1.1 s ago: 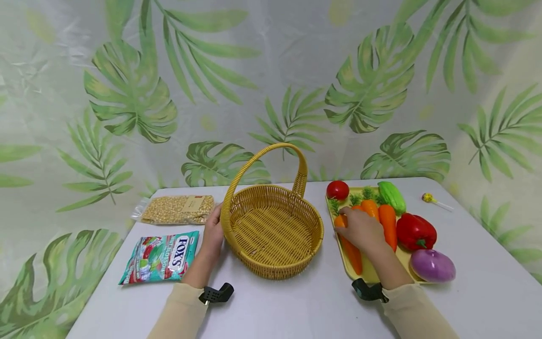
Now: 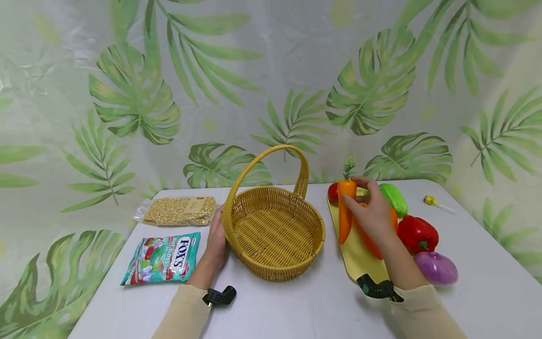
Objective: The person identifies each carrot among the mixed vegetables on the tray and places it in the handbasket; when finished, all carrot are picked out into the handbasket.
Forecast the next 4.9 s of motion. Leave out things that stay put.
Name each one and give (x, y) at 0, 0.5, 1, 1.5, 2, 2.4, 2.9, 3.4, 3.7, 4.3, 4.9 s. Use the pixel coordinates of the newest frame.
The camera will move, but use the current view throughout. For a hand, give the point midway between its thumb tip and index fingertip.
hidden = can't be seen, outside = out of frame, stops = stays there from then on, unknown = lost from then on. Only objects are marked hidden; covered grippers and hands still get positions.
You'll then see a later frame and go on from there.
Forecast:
orange carrot with green top: (346, 210) (318, 210) (287, 234) (269, 239) (264, 244) stops
right hand: (349, 187) (325, 191) (289, 215) (264, 224) (256, 229) (256, 235) (260, 236) (270, 213) (288, 208) (332, 192) (355, 197)

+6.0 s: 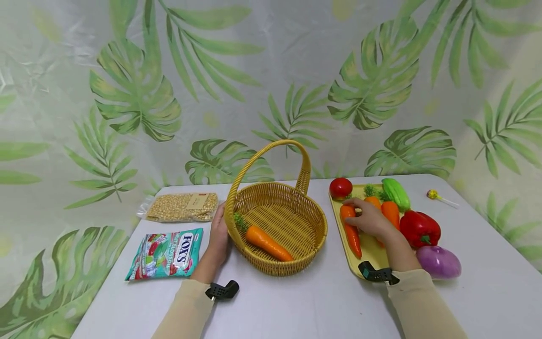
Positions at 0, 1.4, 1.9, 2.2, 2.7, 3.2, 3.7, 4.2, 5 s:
dark orange carrot with green top: (351, 231) (335, 199) (310, 206) (298, 218) (290, 229) (286, 231) (284, 234) (282, 237) (280, 237)
right hand: (346, 211) (339, 179) (314, 191) (301, 204) (290, 214) (282, 216) (278, 218) (277, 226) (286, 212)

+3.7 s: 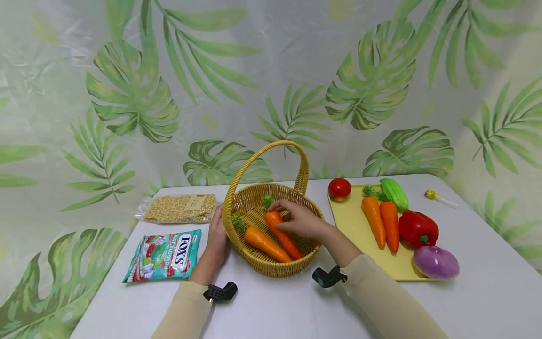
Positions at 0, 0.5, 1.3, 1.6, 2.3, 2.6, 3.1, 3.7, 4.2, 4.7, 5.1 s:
orange carrot with green top: (374, 221) (374, 221) (374, 221) (374, 221) (374, 221) (375, 222) (375, 224) (366, 231) (357, 232) (358, 228) (355, 215)
right hand: (276, 219) (275, 227) (284, 213) (297, 207) (339, 183) (357, 184) (366, 190) (357, 208) (353, 211) (355, 203) (356, 190)

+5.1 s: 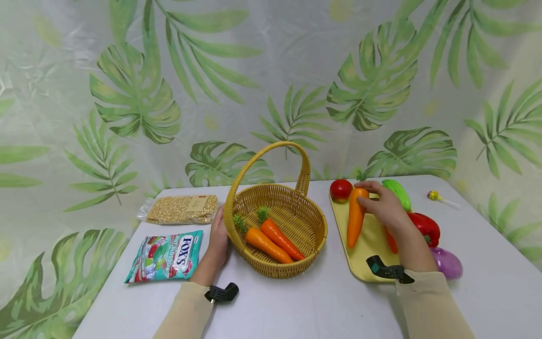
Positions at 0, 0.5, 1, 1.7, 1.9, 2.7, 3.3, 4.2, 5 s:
orange carrot with green top: (356, 216) (342, 199) (320, 207) (299, 227) (296, 230) (291, 232) (287, 237) stops
right hand: (358, 190) (353, 175) (324, 185) (296, 209) (294, 210) (284, 213) (282, 222) (287, 210) (319, 187)

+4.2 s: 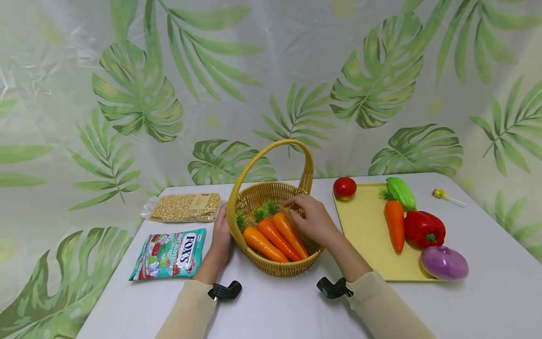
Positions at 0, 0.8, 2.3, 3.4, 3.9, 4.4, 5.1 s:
dark orange carrot with green top: (395, 224) (395, 224) (394, 229) (386, 233) (371, 230) (372, 226) (359, 206)
right hand: (290, 208) (322, 186) (381, 190) (367, 213) (363, 212) (364, 205) (359, 181)

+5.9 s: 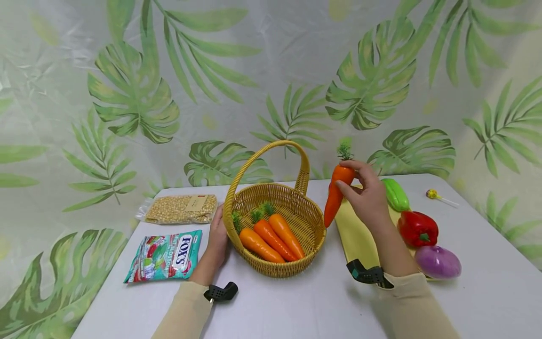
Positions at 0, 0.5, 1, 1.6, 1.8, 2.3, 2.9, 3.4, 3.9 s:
dark orange carrot with green top: (336, 194) (318, 206) (308, 218) (300, 224) (299, 224) (295, 226) stops
right hand: (341, 172) (318, 186) (303, 199) (296, 206) (294, 206) (287, 208) (286, 208) (286, 212) (287, 206)

